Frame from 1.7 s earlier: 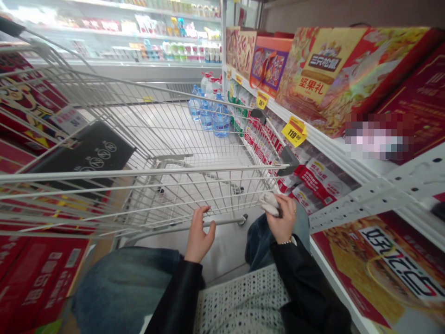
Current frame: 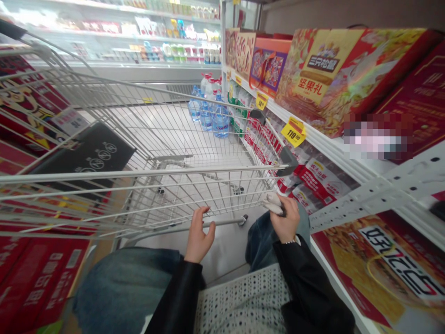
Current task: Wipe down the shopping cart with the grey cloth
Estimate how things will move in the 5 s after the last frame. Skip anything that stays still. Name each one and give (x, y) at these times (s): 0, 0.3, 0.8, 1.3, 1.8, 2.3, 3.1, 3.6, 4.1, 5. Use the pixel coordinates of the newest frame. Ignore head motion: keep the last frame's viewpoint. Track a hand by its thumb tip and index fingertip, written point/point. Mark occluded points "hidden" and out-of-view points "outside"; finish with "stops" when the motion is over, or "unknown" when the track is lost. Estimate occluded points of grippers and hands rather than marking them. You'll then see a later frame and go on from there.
grey cloth: (273, 203) (271, 204) (277, 200) (272, 204) (263, 208) (262, 206) (257, 206) (250, 207) (244, 210) (236, 213)
right hand: (276, 207)/(276, 196) (274, 207)/(273, 198) (278, 203)/(281, 193) (273, 209)/(272, 198) (269, 212)/(266, 199) (267, 210)/(265, 199) (264, 212)/(260, 199) (259, 217)/(252, 201) (256, 219)/(246, 203) (246, 221)/(236, 205)

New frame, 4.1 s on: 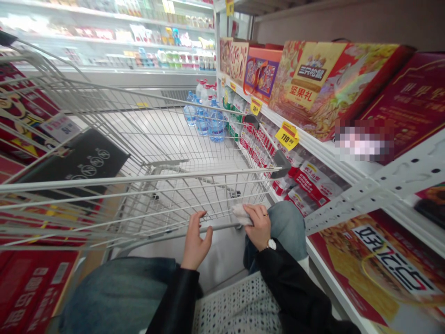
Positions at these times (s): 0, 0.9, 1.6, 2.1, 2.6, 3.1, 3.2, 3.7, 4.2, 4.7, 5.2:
grey cloth: (241, 214) (233, 218) (225, 217) (228, 214) (228, 216) (230, 215) (228, 214) (223, 216) (219, 213) stops
metal wire shopping cart: (164, 167) (165, 167) (165, 167) (169, 167) (176, 166) (176, 167) (177, 167) (177, 166) (177, 164) stops
left hand: (209, 227)/(206, 213) (210, 227)/(207, 214) (214, 230)/(209, 214) (221, 232)/(216, 214) (230, 232)/(222, 212) (231, 234)/(222, 212) (230, 234)/(222, 213) (209, 229)/(207, 221) (203, 227)/(196, 219) (207, 226)/(200, 211) (211, 227)/(203, 212)
right hand: (253, 223)/(242, 207) (243, 226)/(233, 210) (237, 225)/(226, 207) (241, 223)/(230, 206) (240, 226)/(230, 208) (241, 225)/(232, 207) (241, 224)/(231, 207) (237, 225)/(225, 208) (233, 221)/(221, 204) stops

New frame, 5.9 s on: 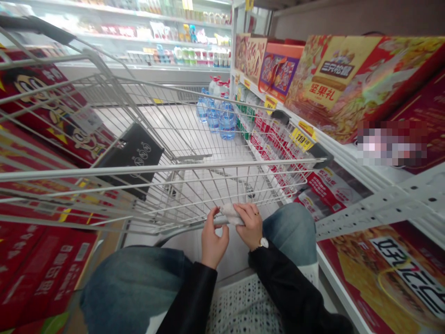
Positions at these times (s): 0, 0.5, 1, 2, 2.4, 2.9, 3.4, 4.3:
grey cloth: (230, 214) (229, 216) (226, 218) (219, 221) (215, 218) (207, 220) stops
left hand: (223, 225)/(217, 209) (224, 226)/(218, 209) (221, 227)/(217, 211) (193, 227)/(191, 219) (194, 226)/(196, 225) (195, 226)/(198, 228) (195, 227)/(198, 227) (205, 233)/(201, 229)
right hand: (244, 222)/(233, 206) (243, 223)/(231, 207) (239, 223)/(227, 209) (231, 226)/(219, 213) (228, 223)/(215, 210) (221, 224)/(209, 211) stops

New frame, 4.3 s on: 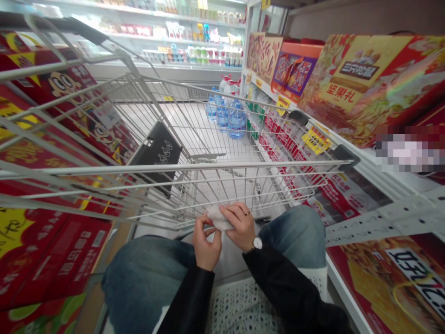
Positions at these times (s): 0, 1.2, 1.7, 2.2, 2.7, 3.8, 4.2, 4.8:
grey cloth: (218, 217) (216, 223) (213, 225) (210, 224) (203, 224) (201, 223) (201, 216) (214, 214)
left hand: (216, 229)/(213, 224) (196, 228)/(194, 220) (194, 231)/(197, 220) (196, 231)/(198, 220) (198, 232)/(197, 222) (199, 233)/(200, 225) (200, 233)/(200, 223) (200, 232)/(200, 221)
right hand: (229, 222)/(219, 208) (227, 228)/(217, 216) (224, 231)/(213, 216) (224, 232)/(213, 216) (217, 231)/(206, 213) (213, 228)/(204, 209) (216, 222)/(204, 202) (228, 222)/(218, 201)

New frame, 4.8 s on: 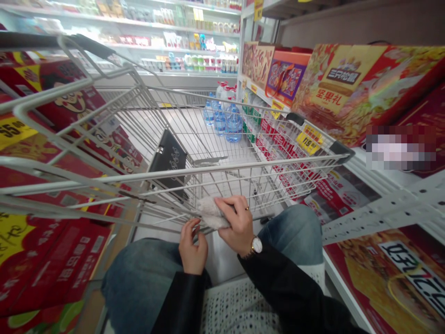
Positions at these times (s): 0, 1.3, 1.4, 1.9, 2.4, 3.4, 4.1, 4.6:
grey cloth: (212, 212) (224, 207) (223, 207) (224, 204) (227, 203) (228, 204) (228, 209) (231, 203)
left hand: (200, 232)/(199, 222) (214, 227)/(207, 210) (217, 223)/(208, 203) (213, 220)/(212, 206) (213, 219)/(215, 210) (211, 220)/(212, 213) (240, 214)/(218, 205) (232, 209)/(224, 196)
right hand: (226, 220)/(215, 200) (237, 216)/(230, 194) (238, 216)/(230, 194) (238, 212)/(230, 191) (241, 212)/(233, 189) (239, 211)/(234, 189) (242, 214)/(239, 200) (246, 207)/(267, 185)

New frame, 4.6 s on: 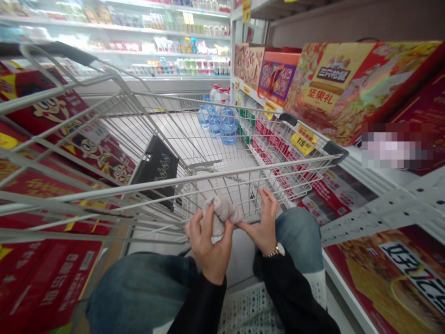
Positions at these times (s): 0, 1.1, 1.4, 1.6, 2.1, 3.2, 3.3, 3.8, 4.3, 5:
grey cloth: (221, 213) (221, 221) (216, 215) (218, 220) (230, 217) (228, 218) (223, 214) (220, 215) (223, 216) (225, 215)
left hand: (224, 219)/(213, 207) (225, 226)/(220, 211) (221, 222)/(214, 205) (224, 226)/(219, 211) (231, 227)/(231, 212) (232, 225)/(233, 211) (228, 222)/(226, 206) (227, 223)/(223, 207) (229, 221)/(226, 205) (232, 220)/(229, 206)
right hand: (239, 216)/(260, 191) (259, 202)/(254, 194) (257, 205)/(251, 197) (254, 207)/(248, 198) (252, 211)/(246, 199) (268, 206)/(268, 191) (265, 208)/(267, 191) (262, 208)/(262, 193) (273, 205)/(282, 193) (271, 207)/(274, 191)

